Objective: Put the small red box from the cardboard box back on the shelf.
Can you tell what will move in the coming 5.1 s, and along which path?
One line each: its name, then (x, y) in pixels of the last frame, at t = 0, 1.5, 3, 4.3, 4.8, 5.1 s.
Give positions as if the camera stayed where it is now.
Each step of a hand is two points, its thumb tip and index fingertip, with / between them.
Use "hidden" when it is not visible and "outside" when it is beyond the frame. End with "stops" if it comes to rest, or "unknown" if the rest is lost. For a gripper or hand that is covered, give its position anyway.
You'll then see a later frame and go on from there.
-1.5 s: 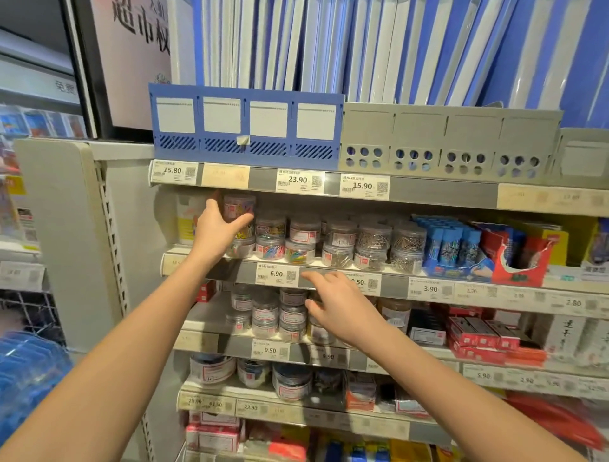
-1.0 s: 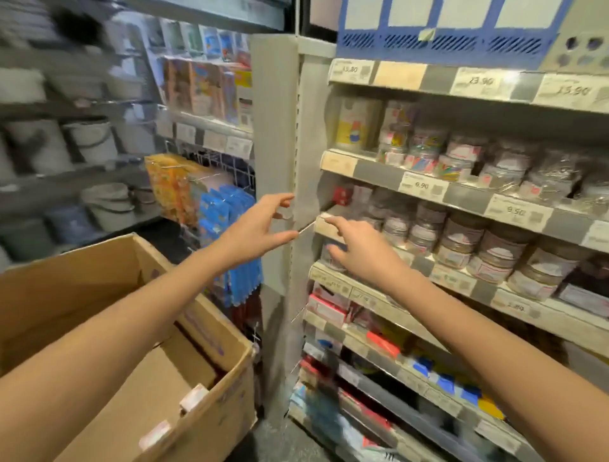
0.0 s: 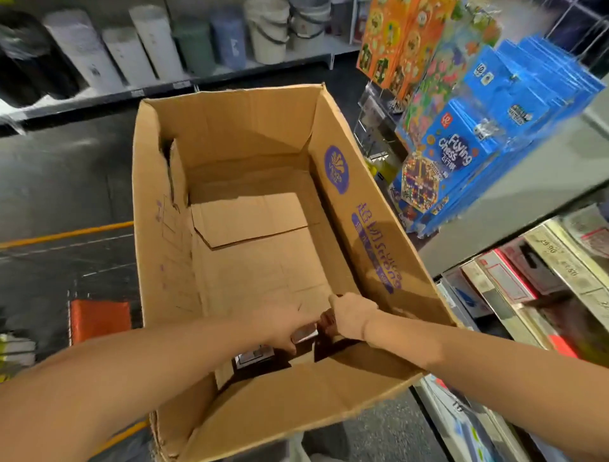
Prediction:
small red box: (304, 333) (492, 252) hidden outside outside outside
small red box: (328, 322) (549, 294) outside hidden outside outside
left hand: (296, 348)/(317, 315) (457, 265)/(463, 215) outside outside outside outside
right hand: (334, 322)/(334, 305) (520, 283)/(532, 247) outside outside outside outside

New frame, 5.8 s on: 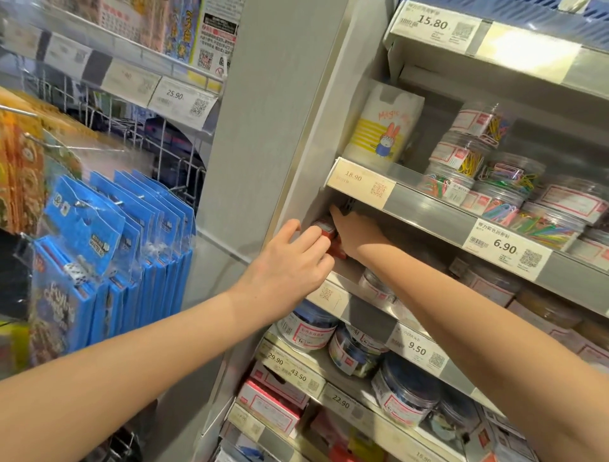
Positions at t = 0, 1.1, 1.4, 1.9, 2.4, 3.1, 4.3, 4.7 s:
small red box: hidden hidden outside outside outside outside (369, 324) hidden
small dark box with white label: hidden hidden hidden hidden hidden hidden (318, 340) (323, 287)
left hand: (296, 268)/(309, 267) (203, 352)/(242, 320) outside unknown
right hand: (333, 236)/(332, 201) (322, 300)/(316, 248) outside/(90, 395) outside outside outside (357, 348)/(347, 287) (332, 265)/(343, 236)

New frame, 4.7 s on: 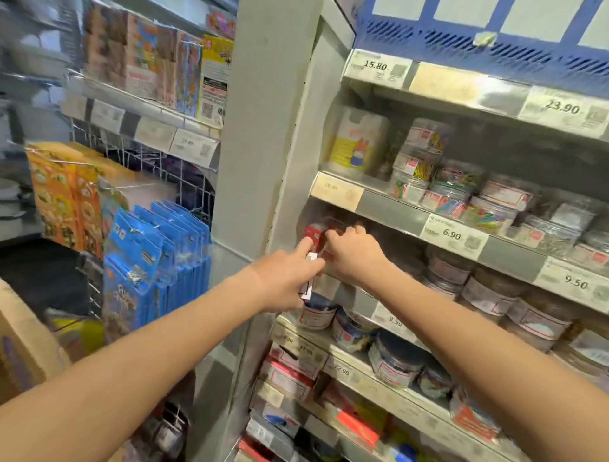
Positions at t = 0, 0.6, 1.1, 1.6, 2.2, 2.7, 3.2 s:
small dark box with white label: (308, 276) (306, 273) (303, 269) (404, 320) outside hidden hidden
left hand: (297, 291)/(311, 269) (298, 286)/(307, 266) (298, 288)/(309, 267) (382, 350)/(409, 335) outside outside outside
right hand: (321, 258)/(330, 234) (327, 244)/(336, 223) (324, 247)/(324, 233) (438, 331)/(439, 291) outside outside outside

